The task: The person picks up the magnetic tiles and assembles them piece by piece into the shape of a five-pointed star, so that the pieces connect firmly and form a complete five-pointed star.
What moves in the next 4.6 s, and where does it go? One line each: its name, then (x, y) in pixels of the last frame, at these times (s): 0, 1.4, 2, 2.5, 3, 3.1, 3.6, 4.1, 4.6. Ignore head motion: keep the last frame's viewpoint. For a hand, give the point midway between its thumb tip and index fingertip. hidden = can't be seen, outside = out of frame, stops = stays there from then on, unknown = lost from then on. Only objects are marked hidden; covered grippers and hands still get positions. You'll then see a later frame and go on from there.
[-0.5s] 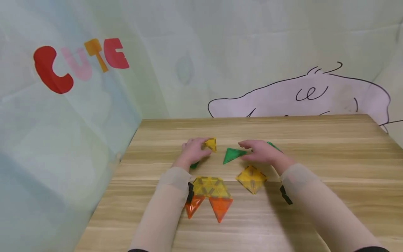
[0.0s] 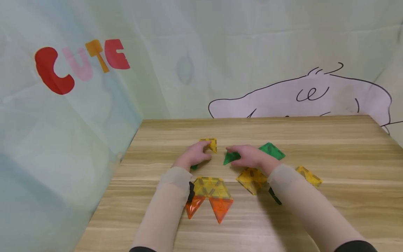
yellow triangle tile: (212, 144) (215, 145) (217, 148) (217, 151) (220, 152) (220, 152) (223, 153) (228, 153) (229, 150)
green triangle tile: (230, 156) (238, 153) (239, 152) (242, 154) (240, 154) (239, 154) stops
left hand: (204, 148) (204, 145) (205, 151) (205, 148) (210, 153) (211, 153) (214, 154) (218, 154) (208, 151)
right hand: (220, 155) (231, 153) (233, 153) (235, 153) (232, 154) (232, 154) (228, 153) (228, 153) (230, 150)

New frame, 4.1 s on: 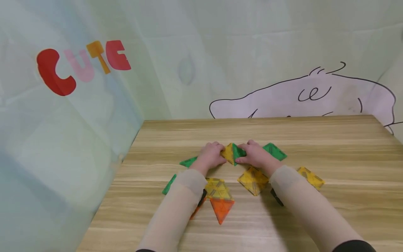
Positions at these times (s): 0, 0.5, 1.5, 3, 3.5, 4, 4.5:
green triangle tile: (188, 162) (188, 162) (188, 162) (196, 168) (203, 166) (204, 163) (205, 162)
green triangle tile: (169, 185) (169, 185) (169, 185) (178, 175) (179, 170) (181, 165) (189, 163)
left hand: (218, 154) (209, 152) (169, 164) (172, 168) (175, 168) (176, 162) (183, 160)
right hand: (228, 153) (230, 150) (200, 157) (196, 164) (199, 161) stops

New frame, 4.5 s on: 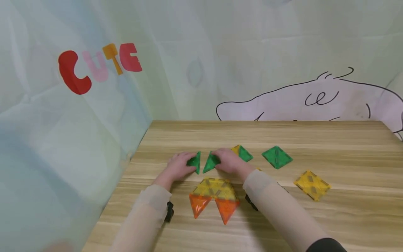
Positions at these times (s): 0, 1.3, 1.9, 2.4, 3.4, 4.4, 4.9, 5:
left hand: (189, 160) (192, 162) (192, 179) (193, 188) (193, 193) (193, 193) (194, 192) (197, 191)
right hand: (206, 159) (209, 161) (214, 176) (220, 189) (222, 196) (222, 189) (214, 197) (212, 198)

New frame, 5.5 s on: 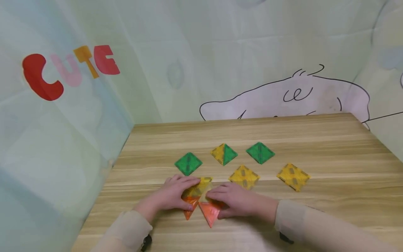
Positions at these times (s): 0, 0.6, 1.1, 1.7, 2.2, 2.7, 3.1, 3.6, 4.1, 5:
left hand: (191, 193) (185, 196) (183, 196) (183, 196) (183, 195) (182, 189) (186, 181) (191, 181) (190, 180) (186, 177)
right hand: (204, 204) (211, 193) (210, 191) (209, 182) (207, 181) (205, 179) (204, 180) (203, 180) (204, 179) (206, 175)

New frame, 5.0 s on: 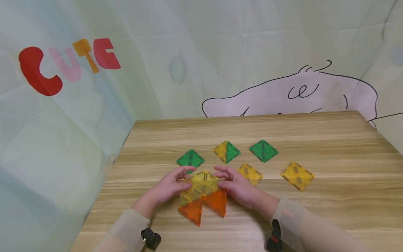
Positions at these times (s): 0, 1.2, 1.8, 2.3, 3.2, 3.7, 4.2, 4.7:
yellow and orange tile assembly: (203, 195) (208, 187) (207, 188) (208, 191) (209, 194) (207, 196) (206, 193) (210, 190)
left hand: (188, 176) (189, 171) (189, 173) (190, 181) (191, 185) (192, 185) (192, 181) (191, 180)
right hand: (208, 174) (211, 172) (207, 179) (207, 182) (212, 183) (208, 185) (209, 179) (211, 179)

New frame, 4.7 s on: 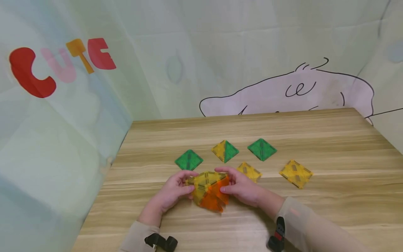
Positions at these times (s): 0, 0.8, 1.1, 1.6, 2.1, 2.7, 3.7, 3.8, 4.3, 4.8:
yellow and orange tile assembly: (209, 190) (209, 193) (209, 193) (209, 194) (209, 195) (209, 195) (210, 197) stops
left hand: (190, 180) (190, 184) (190, 186) (190, 186) (191, 186) (191, 187) (192, 187) (192, 187) (193, 182) (201, 172)
right hand: (210, 179) (208, 185) (209, 184) (211, 184) (211, 185) (211, 186) (212, 187) (212, 187) (216, 184) (228, 176)

